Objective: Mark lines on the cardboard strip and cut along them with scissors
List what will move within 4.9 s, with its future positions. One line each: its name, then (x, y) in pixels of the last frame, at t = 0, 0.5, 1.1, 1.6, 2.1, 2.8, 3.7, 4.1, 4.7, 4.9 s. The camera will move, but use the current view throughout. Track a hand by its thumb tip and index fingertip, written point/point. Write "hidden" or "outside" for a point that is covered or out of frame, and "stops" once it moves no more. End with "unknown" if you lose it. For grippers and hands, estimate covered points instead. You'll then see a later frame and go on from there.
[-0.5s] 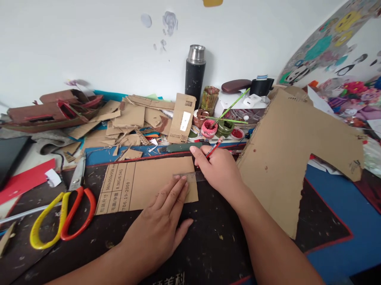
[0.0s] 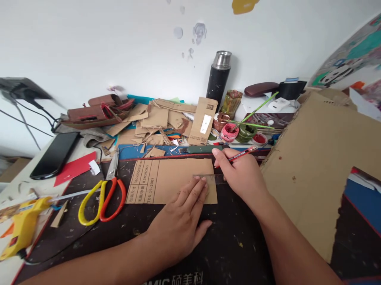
clear plastic ruler: (213, 179) (213, 180) (212, 180) (213, 181) (213, 181) (213, 181) (215, 185) (221, 193) (221, 195) (213, 186)
red pencil: (236, 157) (237, 156) (232, 156) (232, 157) (233, 157) (230, 158) (242, 160) (245, 161) (247, 160) (239, 163)
right hand: (201, 149)/(205, 168) (200, 149)/(205, 168) (198, 151)/(204, 171) (198, 152)/(204, 171) (198, 151)/(204, 170) (197, 152)/(203, 171) (201, 147)/(203, 163) (202, 146)/(201, 161) (204, 144)/(201, 158) (198, 148)/(196, 160)

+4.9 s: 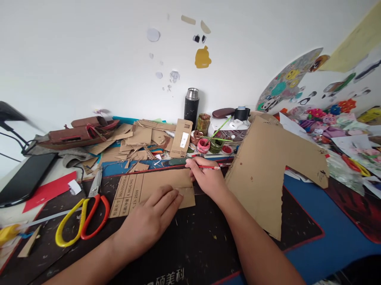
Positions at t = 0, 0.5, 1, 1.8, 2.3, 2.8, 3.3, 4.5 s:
printed cardboard strip: (154, 191) (154, 191) (154, 191) (159, 198) (158, 210) (172, 227) stops
clear plastic ruler: (188, 188) (165, 163) (184, 145) (183, 145) (178, 151) (175, 155) (166, 165) (166, 178)
red pencil: (205, 167) (207, 168) (218, 163) (218, 163) (213, 164) (211, 165) (202, 172) (194, 180)
left hand: (155, 205)/(172, 195) (136, 166)/(136, 140) (137, 208)/(142, 169) (146, 214)/(146, 178) (147, 228)/(143, 188) (149, 255)/(154, 220) (140, 227)/(152, 212) (132, 188)/(146, 180)
right hand: (174, 158)/(175, 169) (169, 163)/(171, 176) (183, 150)/(180, 165) (182, 150)/(179, 165) (177, 155)/(176, 169) (175, 157)/(173, 170) (169, 166)/(171, 177) (162, 175)/(165, 185)

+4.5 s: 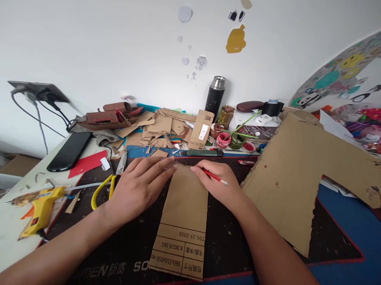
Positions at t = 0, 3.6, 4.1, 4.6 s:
clear plastic ruler: (183, 169) (178, 162) (195, 151) (192, 155)
red pencil: (213, 176) (215, 173) (226, 165) (221, 167)
right hand: (180, 166)/(181, 176) (182, 162)/(184, 172) (193, 153)/(193, 164) (189, 156)/(190, 167)

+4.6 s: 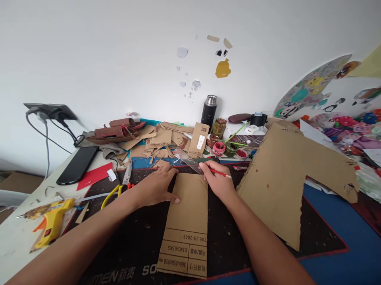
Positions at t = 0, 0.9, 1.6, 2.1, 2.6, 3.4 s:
printed cardboard strip: (188, 220) (188, 232) (191, 245) (192, 251) (196, 253) hidden
clear plastic ruler: (190, 162) (182, 167) (187, 165) (188, 175) (182, 172) (168, 163)
red pencil: (217, 172) (209, 174) (213, 174) (214, 177) (205, 179) (183, 174)
left hand: (167, 198)/(167, 175) (166, 203)/(163, 184) (164, 214)/(162, 195) (161, 225)/(160, 206) (167, 236)/(164, 216) unknown
right hand: (188, 163)/(189, 173) (182, 167)/(181, 175) (184, 165)/(184, 175) (188, 164)/(185, 171) (179, 171)/(177, 176) (168, 167)/(162, 164)

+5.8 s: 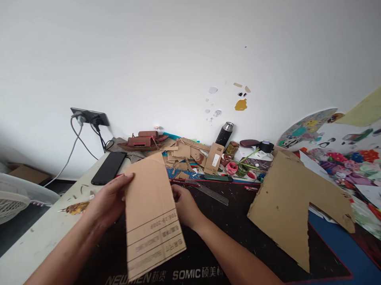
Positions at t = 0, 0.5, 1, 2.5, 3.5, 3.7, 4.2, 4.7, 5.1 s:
printed cardboard strip: (152, 212) (198, 192) (194, 170) (168, 138) (177, 140) stops
scissors with red and yellow handles: hidden hidden (203, 205) (200, 189) (193, 201) stops
left hand: (124, 175)/(123, 175) (168, 167)/(160, 170) (171, 147)/(165, 148) (150, 133)/(146, 138) (158, 133)/(158, 137) (160, 134)/(160, 138) stops

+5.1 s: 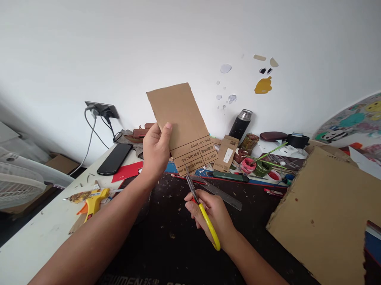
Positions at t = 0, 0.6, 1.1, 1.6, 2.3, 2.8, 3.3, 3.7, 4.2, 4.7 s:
right hand: (170, 200)/(173, 204) (169, 201)/(174, 204) (170, 200)/(174, 205) (176, 197)/(179, 206) (178, 200)/(182, 210) (176, 199)/(179, 208) (165, 208)/(173, 203) (169, 202)/(176, 209) (175, 197)/(186, 210) (179, 197)/(186, 208)

